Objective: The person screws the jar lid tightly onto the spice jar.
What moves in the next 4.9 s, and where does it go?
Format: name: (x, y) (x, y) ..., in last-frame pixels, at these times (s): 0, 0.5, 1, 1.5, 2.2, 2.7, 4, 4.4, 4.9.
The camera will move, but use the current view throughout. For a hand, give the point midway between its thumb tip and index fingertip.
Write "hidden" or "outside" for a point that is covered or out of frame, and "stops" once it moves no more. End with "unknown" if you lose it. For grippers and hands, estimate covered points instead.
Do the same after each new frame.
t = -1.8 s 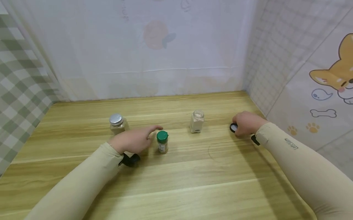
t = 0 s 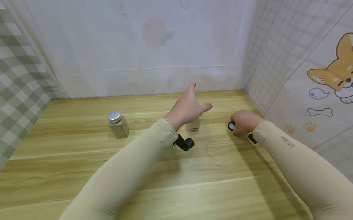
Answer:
black jar lid: (232, 126) (232, 126) (232, 126) (232, 126) (232, 126) (227, 124) (208, 111) (208, 110) (206, 109)
left hand: (206, 92) (203, 112) (199, 117) stops
right hand: (241, 129) (240, 129) (241, 129) (241, 129) (241, 129) (234, 127) (212, 113) (212, 112) (209, 111)

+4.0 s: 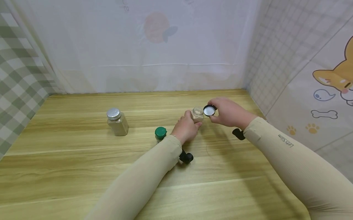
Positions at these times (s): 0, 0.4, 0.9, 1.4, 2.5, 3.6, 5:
black jar lid: (209, 111) (209, 109) (207, 108) (204, 108) (199, 110) stops
right hand: (214, 113) (213, 112) (211, 110) (207, 111) (202, 114) stops

